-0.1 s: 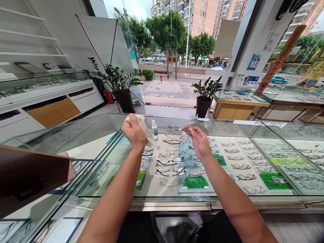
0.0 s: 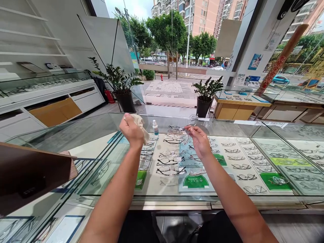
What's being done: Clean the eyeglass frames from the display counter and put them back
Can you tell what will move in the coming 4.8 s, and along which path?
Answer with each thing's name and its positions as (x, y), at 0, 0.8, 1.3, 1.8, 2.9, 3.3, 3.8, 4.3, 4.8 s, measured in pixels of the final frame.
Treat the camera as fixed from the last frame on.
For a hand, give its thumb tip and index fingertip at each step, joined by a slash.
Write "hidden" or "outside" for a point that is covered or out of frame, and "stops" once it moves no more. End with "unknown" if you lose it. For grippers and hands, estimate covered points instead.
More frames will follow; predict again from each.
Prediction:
beige cleaning cloth: (140, 126) (134, 144) stops
thin rose-gold eyeglasses: (181, 134) (179, 135) (179, 135) (185, 120) (188, 104) stops
left hand: (126, 114)/(136, 121) (165, 128)/(158, 117) (184, 138)/(178, 126) (180, 118)/(169, 107) (189, 108)/(173, 95) (189, 107)/(174, 96) (188, 107)/(176, 95) (188, 107)/(171, 96) (188, 107)/(170, 96)
right hand: (191, 130)/(190, 130) (191, 133)/(190, 136) (188, 136)/(187, 141) (208, 114)/(203, 116) (192, 108)/(202, 100) (192, 107)/(203, 104) (195, 105)/(206, 102) (194, 105)/(210, 94) (192, 105)/(205, 100)

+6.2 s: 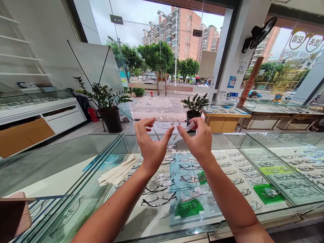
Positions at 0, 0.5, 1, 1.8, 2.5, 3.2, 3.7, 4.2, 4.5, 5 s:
thin rose-gold eyeglasses: (174, 124) (174, 125) (168, 120) (172, 121) (172, 121) (176, 131) (175, 131) (176, 128) (172, 125) (170, 151)
left hand: (174, 128)/(156, 119) (173, 127)/(156, 118) (166, 128)/(143, 118) (168, 126)/(152, 116) (169, 127)/(153, 116) (175, 135)/(170, 121) (174, 136)/(170, 120) (173, 129)/(172, 130) (178, 131)/(177, 134) (166, 156)/(165, 158)
right hand: (178, 127)/(189, 124) (179, 127)/(192, 122) (193, 120)/(190, 116) (192, 120)/(193, 119) (193, 119)/(190, 119) (181, 132)/(182, 134) (178, 134)/(179, 136) (179, 130)/(179, 132) (176, 133)/(172, 132) (179, 135)/(194, 147)

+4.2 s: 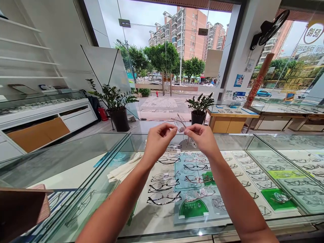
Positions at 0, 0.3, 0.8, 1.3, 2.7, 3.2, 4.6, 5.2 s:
thin rose-gold eyeglasses: (181, 128) (177, 125) (175, 150) (173, 159) (168, 154) stops
black-rimmed eyeglasses: (169, 161) (169, 161) (169, 161) (169, 161) (176, 126) (177, 126) (174, 128) (168, 129)
left hand: (179, 129)/(177, 130) (183, 131)/(182, 134) (171, 155)/(170, 157) (167, 167)/(169, 166) (178, 127)/(175, 131) (178, 127)/(176, 131) (176, 129)/(173, 132) (172, 126)/(169, 129)
right hand: (184, 130)/(184, 132) (181, 133)/(177, 132) (184, 135)/(199, 147) (182, 138)/(197, 148) (189, 132)/(190, 130) (182, 133)/(183, 132) (187, 131)/(181, 126) (184, 132)/(182, 131)

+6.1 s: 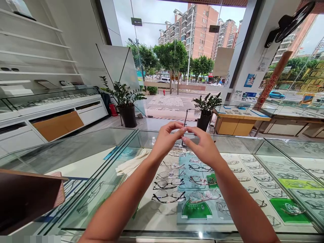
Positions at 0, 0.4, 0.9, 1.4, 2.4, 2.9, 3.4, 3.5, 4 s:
black-rimmed eyeglasses: (185, 126) (191, 128) (200, 127) (192, 131) (167, 149) (175, 139) (175, 139) (175, 139) (178, 138)
small spray bottle: (153, 141) (153, 141) (155, 143) (157, 141) (159, 147) (160, 152) (163, 152) (164, 151) (148, 138)
left hand: (189, 128)/(184, 131) (185, 126)/(187, 127) (160, 143)/(152, 138) (159, 134)/(161, 142) (161, 136)/(162, 154) (170, 143)/(166, 158) (174, 146)/(165, 159) (171, 144)/(165, 158) (153, 141)/(153, 138)
right hand: (184, 138)/(181, 130) (187, 134)/(184, 131) (197, 128)/(193, 132) (189, 131)/(185, 136) (165, 150)/(163, 159) (174, 139)/(171, 145) (173, 139)/(170, 145) (174, 139)/(171, 145) (177, 137)/(173, 143)

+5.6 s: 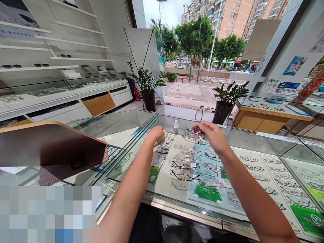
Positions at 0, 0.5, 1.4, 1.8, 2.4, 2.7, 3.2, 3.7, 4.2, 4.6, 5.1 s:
beige cleaning cloth: hidden (182, 126) hidden hidden hidden (254, 57) (240, 69) (259, 57) hidden hidden (253, 67)
black-rimmed eyeglasses: (198, 124) (195, 126) (206, 117) (216, 115) (212, 112) (212, 115) (212, 119) (208, 122) (212, 119) stops
right hand: (198, 124)/(192, 129) (194, 126)/(189, 133) (206, 121)/(197, 129) (214, 119)/(203, 127) (214, 118)/(205, 124) (213, 117)/(206, 124) (212, 120)/(206, 128) (210, 125)/(203, 122) (212, 121)/(207, 128) (214, 123)/(207, 121) (218, 123)/(213, 118)

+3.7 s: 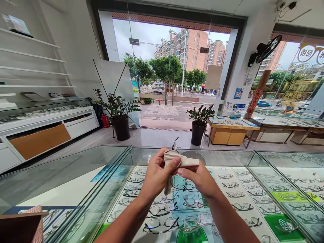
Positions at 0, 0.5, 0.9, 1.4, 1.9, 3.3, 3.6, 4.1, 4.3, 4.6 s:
beige cleaning cloth: (177, 164) (178, 164) (180, 165) (181, 161) (180, 161) (186, 166) (185, 167) (183, 164) (185, 168) (185, 164)
black-rimmed eyeglasses: (176, 167) (179, 163) (178, 165) (181, 163) (183, 160) (189, 152) stops
left hand: (180, 156)/(172, 161) (175, 151)/(176, 159) (179, 154)/(175, 160) (184, 158)/(180, 160) (179, 152)/(181, 154) (192, 154)/(193, 157) (192, 155)/(191, 153) (190, 154)/(189, 155) (187, 151)/(187, 160) (190, 156)/(189, 159)
right hand: (177, 171)/(172, 166) (179, 166)/(175, 173) (179, 171)/(174, 167) (183, 168)/(180, 161) (184, 163)/(181, 167) (192, 147)/(189, 147) (189, 149)/(185, 150) stops

